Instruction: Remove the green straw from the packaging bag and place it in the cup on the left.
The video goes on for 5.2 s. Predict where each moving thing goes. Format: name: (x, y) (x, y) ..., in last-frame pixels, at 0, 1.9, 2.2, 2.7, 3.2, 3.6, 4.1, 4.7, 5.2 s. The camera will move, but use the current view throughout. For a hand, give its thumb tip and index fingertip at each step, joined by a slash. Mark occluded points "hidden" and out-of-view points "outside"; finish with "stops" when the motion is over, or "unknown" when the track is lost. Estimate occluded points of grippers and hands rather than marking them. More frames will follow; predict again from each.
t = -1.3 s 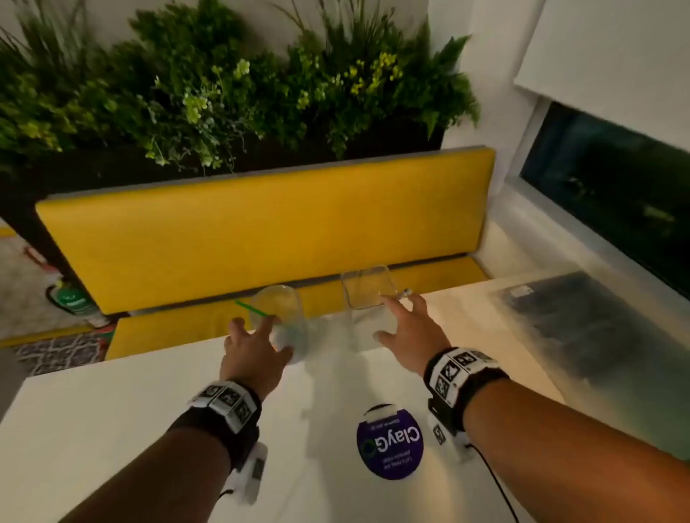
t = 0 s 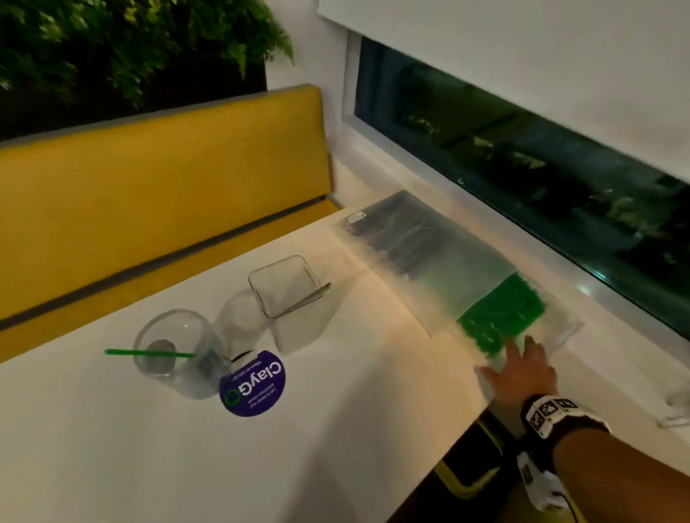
clear zip bag for green straws: (507, 315) hidden (243, 379) (209, 414) (221, 392) (249, 373) (241, 411) (231, 392) (276, 407)

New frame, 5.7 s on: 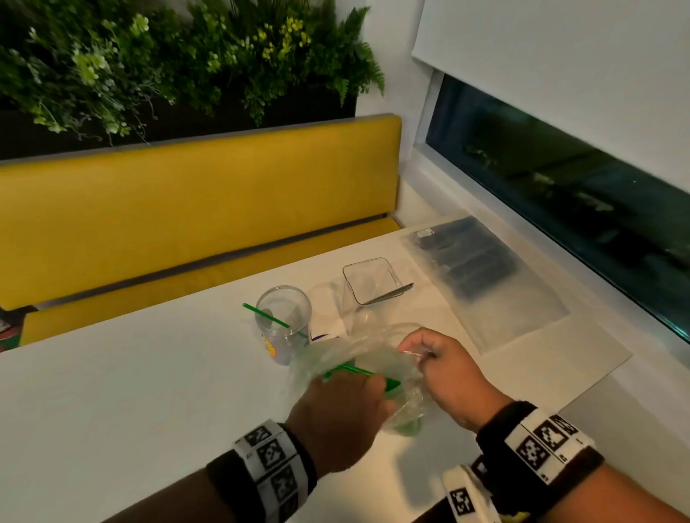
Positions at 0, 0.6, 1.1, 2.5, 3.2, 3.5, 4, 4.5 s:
clear zip bag for green straws: (367, 367) (367, 387) (363, 398) (360, 410) (343, 415) (341, 412) (324, 406) (324, 406)
bunch of green straws: hidden hidden (348, 403) (323, 288) (277, 305) (276, 296) stops
left hand: (390, 404)/(379, 405) (393, 391)/(386, 389) (389, 400)/(384, 393) (350, 278)/(349, 277) (288, 302)/(245, 264) (314, 297)/(310, 284) (365, 411)/(362, 383) (350, 410)/(348, 400)
right hand: (427, 365)/(398, 356) (409, 376)/(389, 385) (409, 398)/(399, 372) (401, 393)/(382, 392) (397, 393)/(378, 395) (389, 392)/(370, 390) (383, 408)/(360, 388) (383, 386)/(366, 379)

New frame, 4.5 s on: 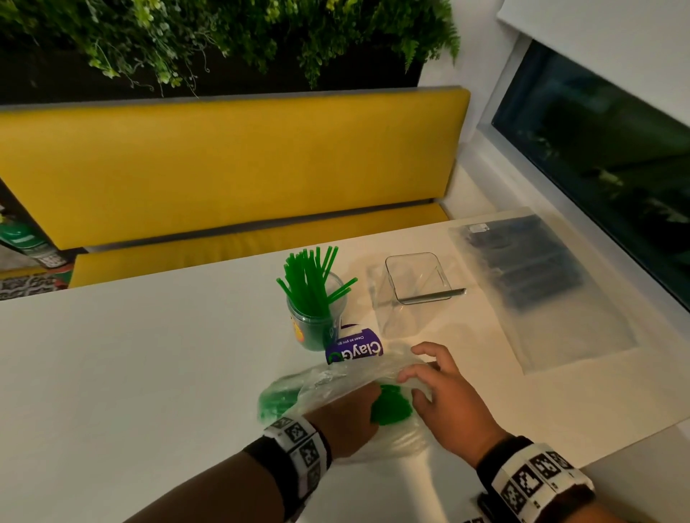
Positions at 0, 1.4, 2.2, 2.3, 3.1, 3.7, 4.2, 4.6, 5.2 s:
clear zip bag for green straws: (347, 408) (307, 407) (304, 407) (306, 410) (329, 416) (345, 408) (345, 432) (313, 402) (301, 395)
bunch of green straws: (340, 404) (316, 280) hidden hidden hidden hidden hidden hidden hidden
bunch of green straws: hidden hidden hidden hidden (316, 412) (363, 408) (345, 358) (274, 239) (308, 283)
left hand: (374, 415)/(372, 403) (332, 281)/(310, 256) (341, 257)/(327, 237) (342, 261)/(332, 243) (351, 411)/(360, 399) (364, 428)/(371, 414) (366, 381)/(371, 379) (283, 203)/(276, 200) (319, 279)/(284, 225)
right hand: (414, 397)/(397, 389) (365, 362)/(327, 305) (362, 359)/(333, 301) (365, 361)/(341, 301) (374, 399)/(355, 395) (394, 389)/(400, 379) (371, 373)/(365, 355) (335, 350)/(321, 303) (336, 350)/(324, 306)

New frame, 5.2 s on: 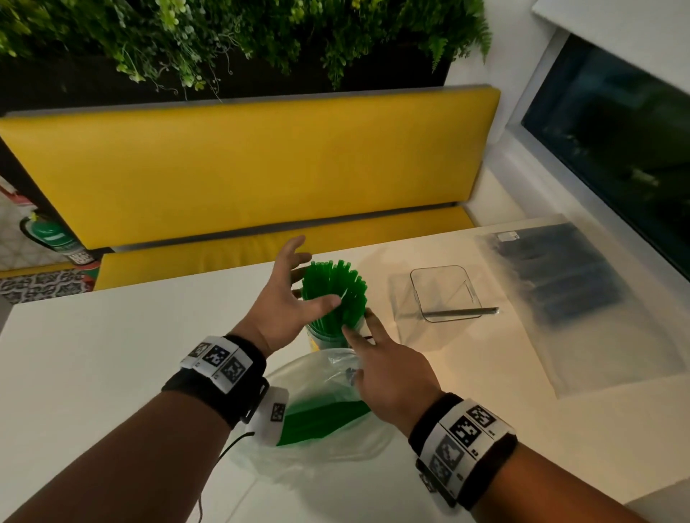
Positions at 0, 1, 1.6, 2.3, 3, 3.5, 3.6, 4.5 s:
clear zip bag for green straws: (320, 415) (322, 419) (339, 431) (353, 439) (322, 441) (321, 434) (318, 433) (319, 441)
bunch of green straws: hidden hidden hidden (377, 428) (298, 263) (334, 292) (331, 292) hidden
left hand: (342, 295)/(306, 236) (364, 266)/(349, 254) (357, 433)/(361, 405) (377, 450)/(374, 444) (311, 232)/(307, 234) (359, 306)/(340, 251) (360, 315)/(327, 243) (389, 263)/(382, 226)
right hand: (358, 368)/(345, 321) (362, 373)/(354, 317) (376, 413)/(365, 376) (412, 407)/(373, 390) (375, 366)/(343, 320) (379, 374)/(342, 319) stops

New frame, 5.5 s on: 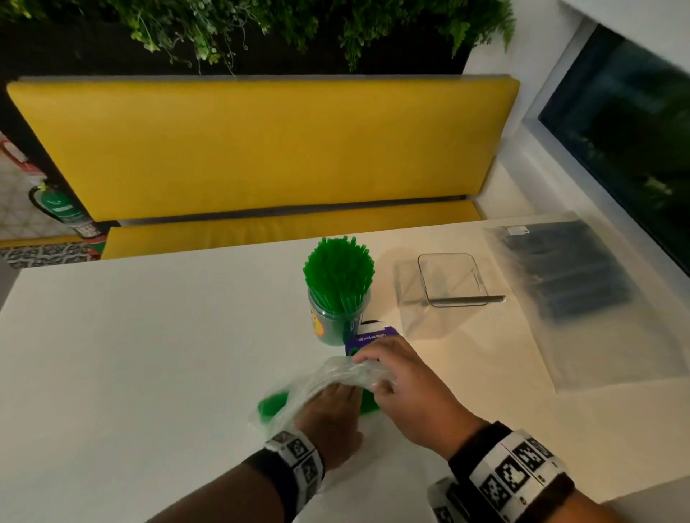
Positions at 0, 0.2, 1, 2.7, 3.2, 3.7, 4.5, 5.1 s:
clear zip bag for green straws: (329, 404) (333, 409) (331, 411) (362, 411) (369, 428) (374, 423) (353, 408) (372, 424)
bunch of green straws: (315, 404) (315, 404) (309, 357) (360, 368) (351, 383) (359, 378) (388, 346) (308, 242)
left hand: (357, 421)/(358, 384) (353, 405)/(356, 389) (354, 386)/(348, 379) (381, 390)/(380, 387) (382, 406)/(377, 402) (370, 420)/(375, 417) (391, 410)/(394, 402) (310, 203)/(309, 203)
right hand: (381, 389)/(352, 360) (373, 388)/(354, 355) (380, 403)/(372, 366) (407, 381)/(397, 367) (407, 381)/(397, 373) (412, 370)/(404, 359) (403, 360)/(386, 351) (364, 315)/(362, 302)

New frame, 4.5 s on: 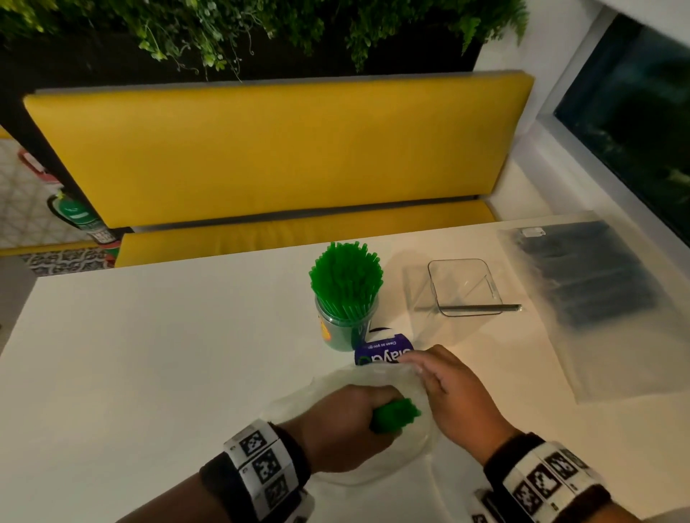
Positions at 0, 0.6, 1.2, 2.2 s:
clear zip bag for green straws: (361, 423) (381, 440) stops
bunch of green straws: (383, 417) (311, 260) (314, 244) (369, 283)
left hand: (401, 426)/(403, 417) (314, 213)/(312, 213) (313, 199)/(313, 206) (396, 282)/(385, 248)
right hand: (413, 372)/(395, 362) (372, 326)/(369, 312) (365, 313)/(365, 319) (365, 310)/(373, 320)

